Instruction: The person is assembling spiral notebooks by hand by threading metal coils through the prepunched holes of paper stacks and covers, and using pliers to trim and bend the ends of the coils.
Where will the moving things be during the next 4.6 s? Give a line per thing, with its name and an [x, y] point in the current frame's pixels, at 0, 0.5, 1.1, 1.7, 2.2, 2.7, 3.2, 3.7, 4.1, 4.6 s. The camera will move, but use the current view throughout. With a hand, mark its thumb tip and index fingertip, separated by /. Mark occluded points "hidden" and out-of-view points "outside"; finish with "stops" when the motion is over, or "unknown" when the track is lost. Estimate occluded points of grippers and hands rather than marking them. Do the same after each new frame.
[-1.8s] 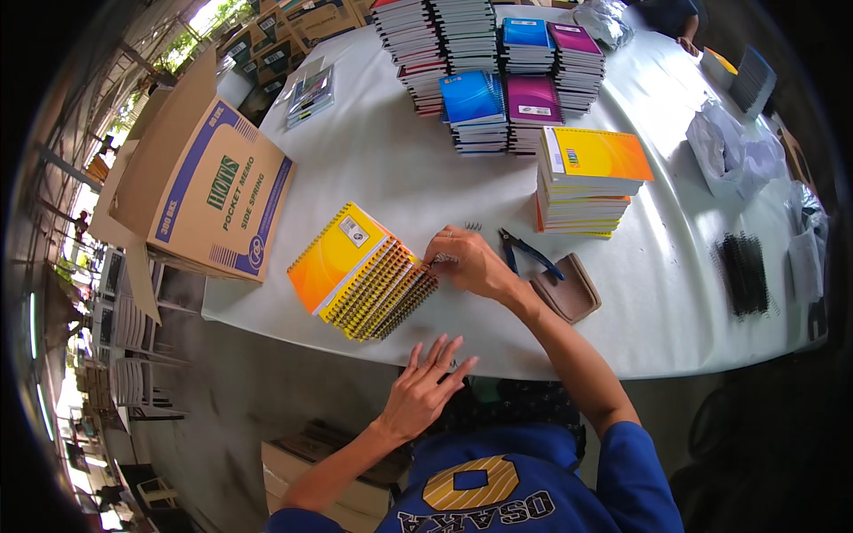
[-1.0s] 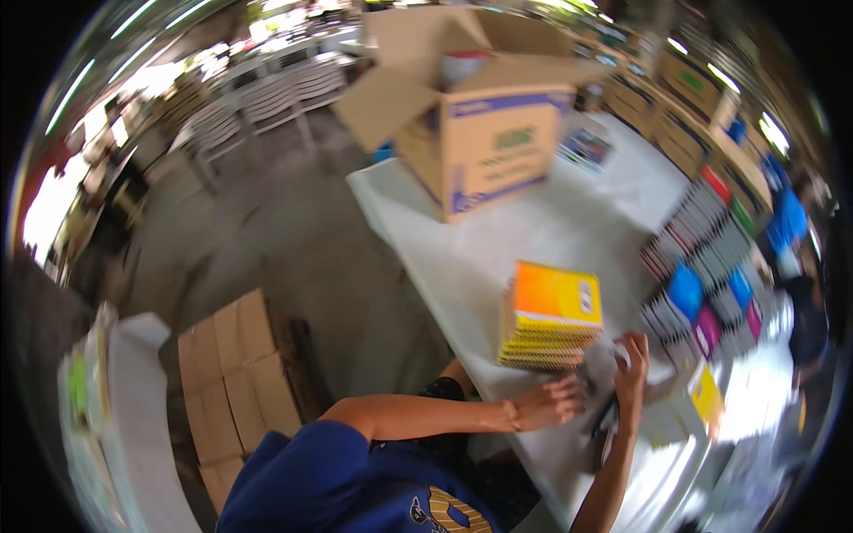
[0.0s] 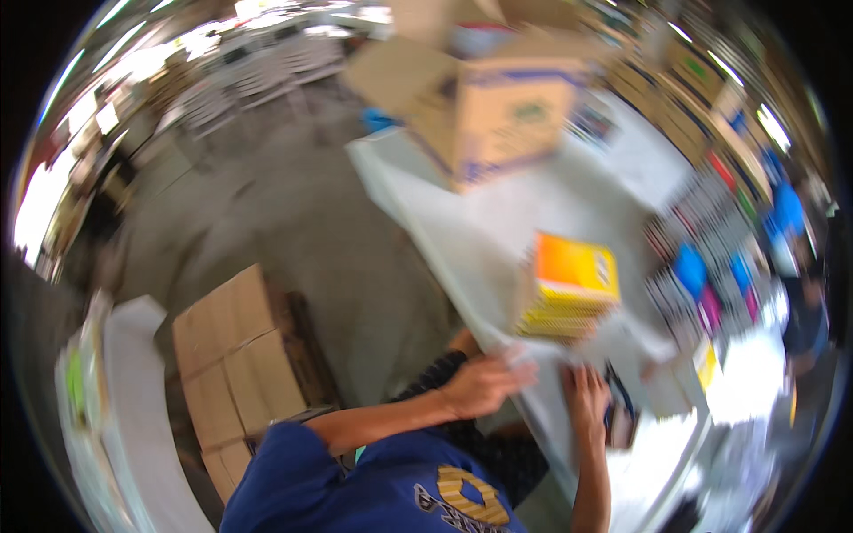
blue-handled pliers: [616, 389] [616, 389] [616, 389] [616, 389] [616, 389] [616, 389] [587, 379] [609, 359] [621, 316] [621, 321]
small black coil offcuts: hidden [639, 342] [721, 391] [767, 436] hidden hidden hidden hidden hidden hidden
left hand: [507, 384]/[528, 377] [540, 387]/[567, 376] [540, 395]/[563, 396] [566, 398]/[590, 401] [709, 458]/[746, 463] [490, 354]/[463, 294] [497, 320]/[488, 264] [574, 293]/[591, 257] [579, 294]/[587, 273] [577, 303]/[592, 275]
right hand: [567, 369]/[573, 374] [637, 335]/[636, 345] [716, 390]/[718, 390] [769, 431]/[765, 432] [737, 443]/[746, 425] [642, 426]/[652, 412] [574, 403]/[586, 376] [603, 381]/[618, 357] [643, 315]/[620, 298] [641, 327]/[631, 305]

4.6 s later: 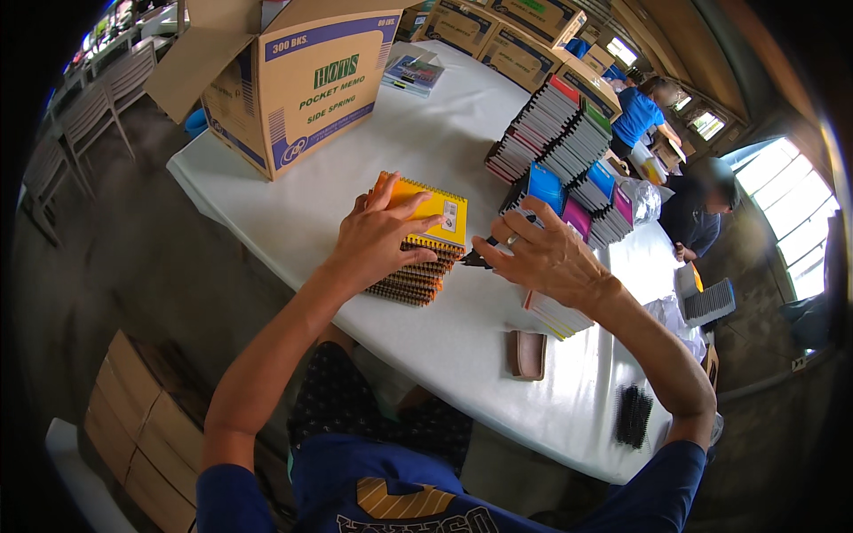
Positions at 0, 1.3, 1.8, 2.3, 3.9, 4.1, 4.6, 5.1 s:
blue-handled pliers: [482, 259] [478, 256] [471, 267] [471, 263] [454, 286] stops
left hand: [429, 254]/[436, 221] [433, 259]/[443, 219] [429, 266]/[445, 219] [428, 266]/[448, 221] [421, 281]/[450, 219] [415, 282]/[449, 217] unknown
right hand: [507, 258]/[488, 240] [513, 264]/[485, 246] [502, 266]/[485, 252] [498, 265]/[479, 253] [480, 284]/[467, 272] [480, 275]/[457, 274] [484, 286]/[467, 274] [474, 283]/[463, 276]

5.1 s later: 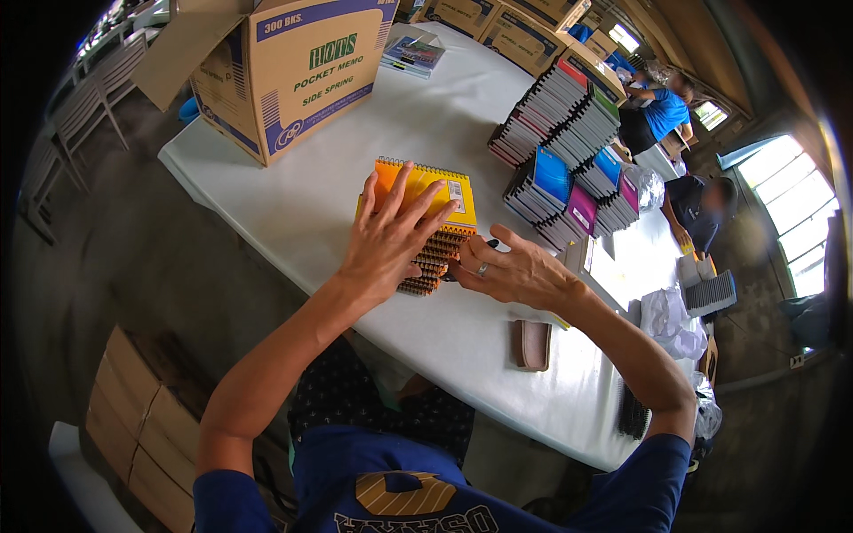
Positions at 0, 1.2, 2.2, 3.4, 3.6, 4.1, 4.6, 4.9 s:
thick stack of yellow spiral notebooks: [431, 213] [431, 213] [421, 208] [443, 211] [454, 214] [472, 210] [500, 171] [459, 157]
blue-handled pliers: [457, 274] [472, 309] stops
left hand: [414, 268]/[455, 204] [405, 274]/[450, 204] [393, 267]/[386, 213] [385, 229]/[374, 165] [400, 224]/[395, 154] [441, 198]/[441, 135] [493, 165]/[477, 126] [435, 179]/[435, 118]
right hand: [480, 272]/[469, 265] [478, 327]/[470, 294] [418, 176]/[403, 188] [466, 202]/[449, 206] [478, 207]/[454, 209] [491, 202]/[461, 206] [503, 179]/[503, 168] [453, 187]/[477, 150]

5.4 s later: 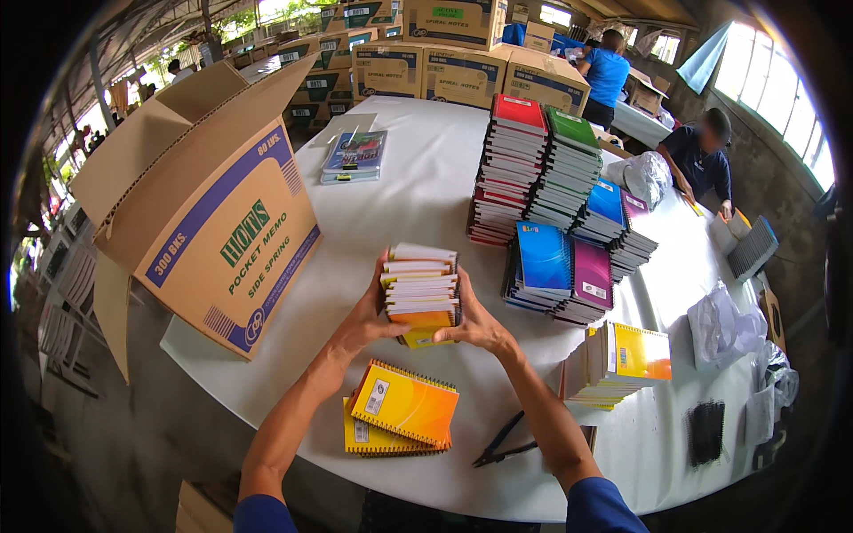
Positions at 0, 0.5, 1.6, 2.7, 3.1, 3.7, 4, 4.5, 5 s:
thick stack of yellow spiral notebooks: [421, 292] [422, 292] [437, 199] [444, 215] stops
single yellow spiral notebook: [405, 402] [405, 402] [405, 402] [405, 402] [399, 424] [416, 422] [421, 428] [408, 423] [397, 423]
left hand: [410, 334]/[388, 257] [415, 341]/[395, 275] [412, 187]/[419, 191] [435, 386]/[455, 329] [419, 446]/[439, 410] [427, 419]/[435, 378] [432, 426]/[442, 387] [419, 430]/[431, 392] [396, 433]/[440, 425]
right hand: [425, 344]/[443, 263] [422, 342]/[448, 262] [462, 212]/[462, 206] [494, 423]/[486, 413] [452, 452]/[441, 431] [448, 427]/[447, 415] [445, 429]/[443, 418] [455, 439]/[456, 409] [504, 466]/[491, 443]

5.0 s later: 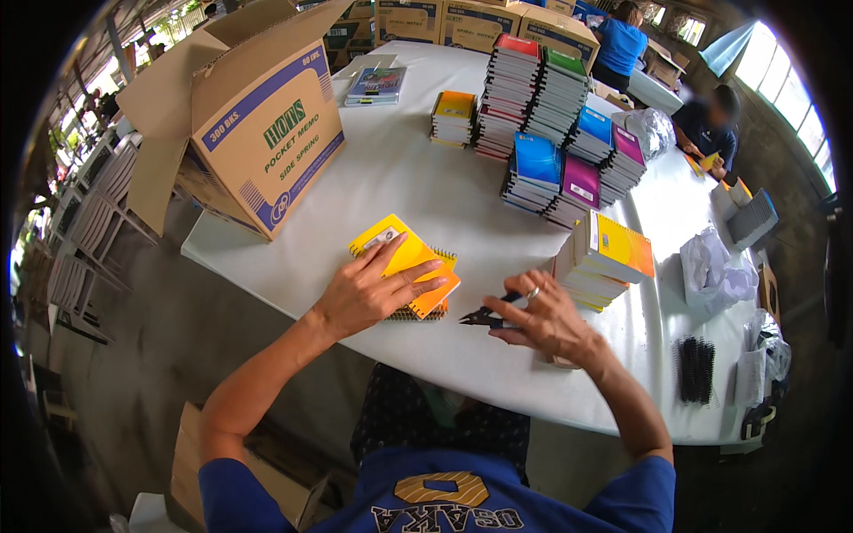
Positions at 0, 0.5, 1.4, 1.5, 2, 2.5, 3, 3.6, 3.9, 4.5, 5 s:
single yellow spiral notebook: [405, 266] [410, 273] [421, 275] [418, 269] [415, 292] [414, 300] [415, 335] [416, 323] [401, 286] [414, 287] [401, 259]
blue-handled pliers: [492, 313] [449, 320] [453, 324] [473, 304] [473, 292] [462, 282] [461, 284] [461, 308] [473, 315] [457, 335] [508, 310]
left hand: [403, 284]/[443, 274] [422, 311]/[440, 295] [427, 309]/[457, 290] [421, 302]/[457, 285] [445, 308]/[457, 262] [446, 313]/[443, 285] [439, 320]/[444, 305] [436, 336]/[441, 305] [416, 317]/[440, 302] [426, 330]/[455, 316] [405, 280]/[427, 252]
right hand: [499, 335]/[488, 303] [461, 327]/[454, 296] [477, 337]/[482, 319] [484, 324]/[490, 296] [464, 304]/[465, 272] [440, 299]/[456, 269] [441, 304]/[453, 277] [444, 324]/[459, 284] [489, 348]/[465, 297] [481, 360]/[473, 325] [505, 331]/[516, 300]

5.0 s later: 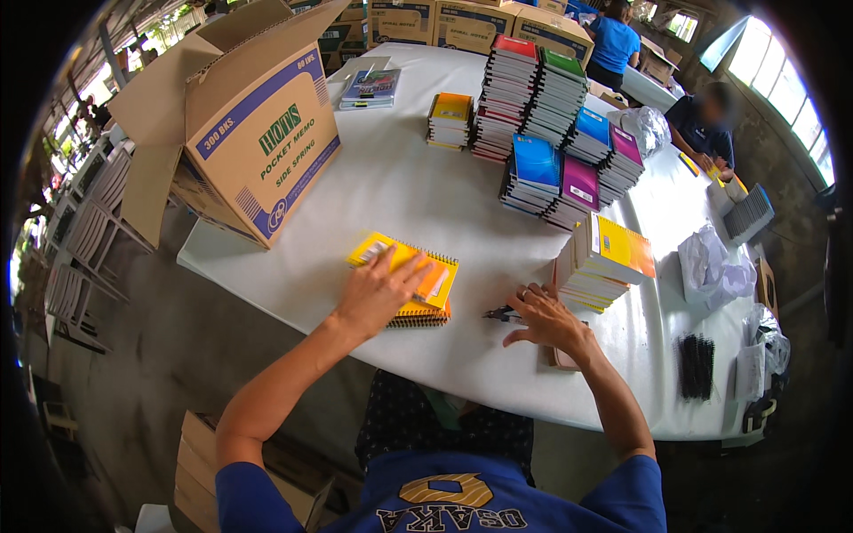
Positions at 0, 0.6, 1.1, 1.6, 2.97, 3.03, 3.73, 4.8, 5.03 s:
short stack of yellow spiral notebooks: [413, 294] [394, 308] [423, 287] [431, 256] [425, 232] [428, 229] [436, 78] [453, 106] [458, 104]
single yellow spiral notebook: [399, 266] [401, 295] hidden hidden hidden hidden hidden hidden hidden
left hand: [403, 288]/[424, 259] [388, 335]/[361, 318] [420, 319]/[367, 235] [438, 285]/[390, 212] [425, 257]/[398, 209] [423, 253]/[401, 208] [422, 86]/[427, 74] [436, 89]/[444, 95] [442, 95]/[439, 91]
right hand: [504, 335]/[514, 304] [388, 288]/[405, 279] [426, 329]/[432, 258] [429, 299]/[444, 243] [418, 270]/[443, 210] [420, 264]/[445, 209] [445, 80]/[443, 92] [455, 162]/[457, 144] [462, 156]/[468, 134]

